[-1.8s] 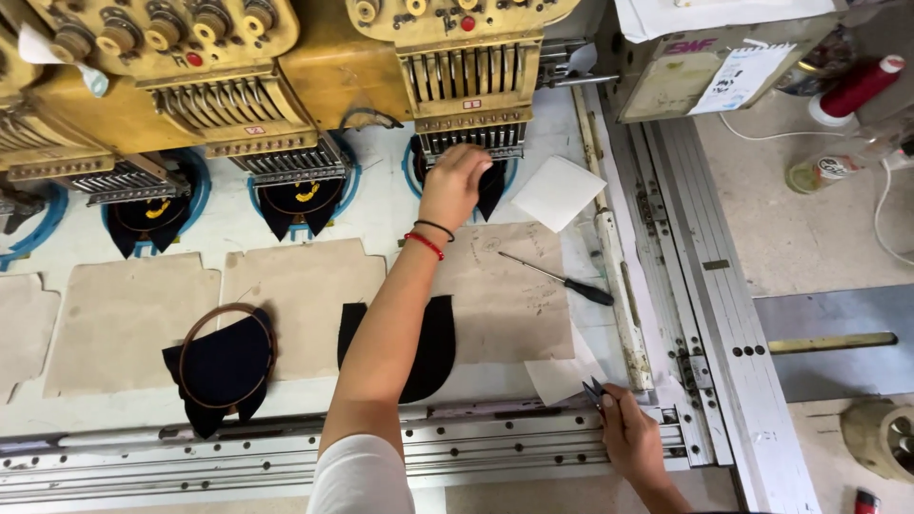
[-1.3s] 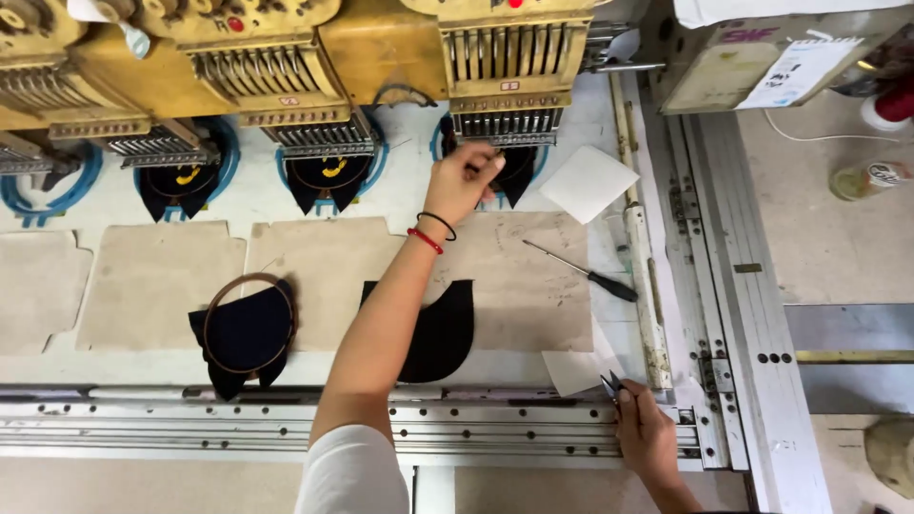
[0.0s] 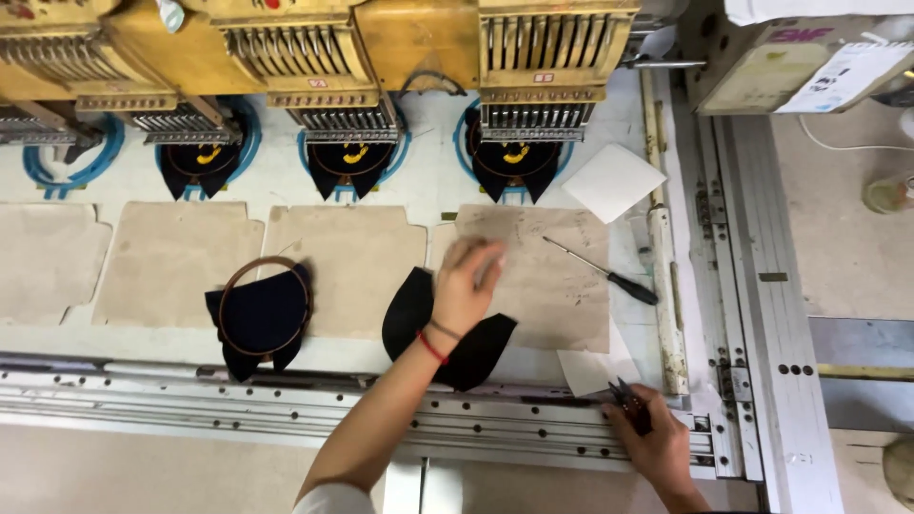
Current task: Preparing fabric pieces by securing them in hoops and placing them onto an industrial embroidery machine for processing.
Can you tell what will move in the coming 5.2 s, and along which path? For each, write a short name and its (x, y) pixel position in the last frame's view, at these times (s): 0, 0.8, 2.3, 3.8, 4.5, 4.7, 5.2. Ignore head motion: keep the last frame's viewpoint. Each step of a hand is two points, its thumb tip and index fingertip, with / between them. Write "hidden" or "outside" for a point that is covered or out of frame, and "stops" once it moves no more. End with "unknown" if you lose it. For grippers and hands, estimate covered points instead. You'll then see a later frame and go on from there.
red-handled thread snips: (628, 404) (632, 403) (548, 237) (550, 226) stops
left hand: (497, 260)/(503, 247) (546, 147)/(541, 148) (533, 225)/(531, 218) (528, 157)/(539, 159) (528, 186)/(528, 191) (522, 182)/(529, 184) (525, 173)/(535, 165)
right hand: (610, 414)/(630, 394) (616, 409)/(632, 392) (539, 242)/(532, 237) (556, 139)/(557, 142) (539, 178)/(530, 175) (541, 170)/(535, 172) (535, 166)/(537, 165)

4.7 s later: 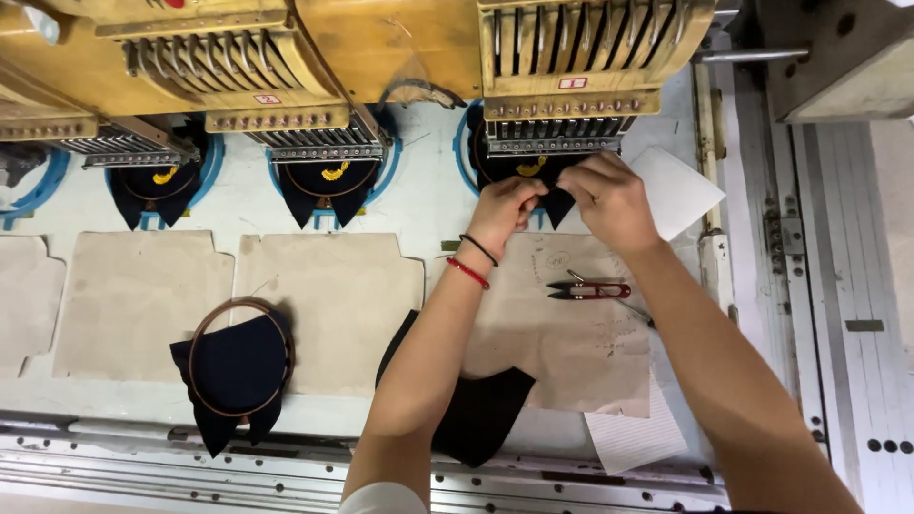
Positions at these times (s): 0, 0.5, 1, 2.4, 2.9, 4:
left hand: (539, 185)/(547, 186) (541, 171)/(553, 161) (537, 173)/(547, 158) (538, 173)/(550, 156) (540, 174)/(550, 158) (515, 154)/(511, 160)
right hand: (563, 175)/(555, 179) (554, 166)/(556, 166) (554, 164)/(556, 164) (553, 166)/(555, 167) (555, 164)/(556, 165) (557, 197)/(558, 177)

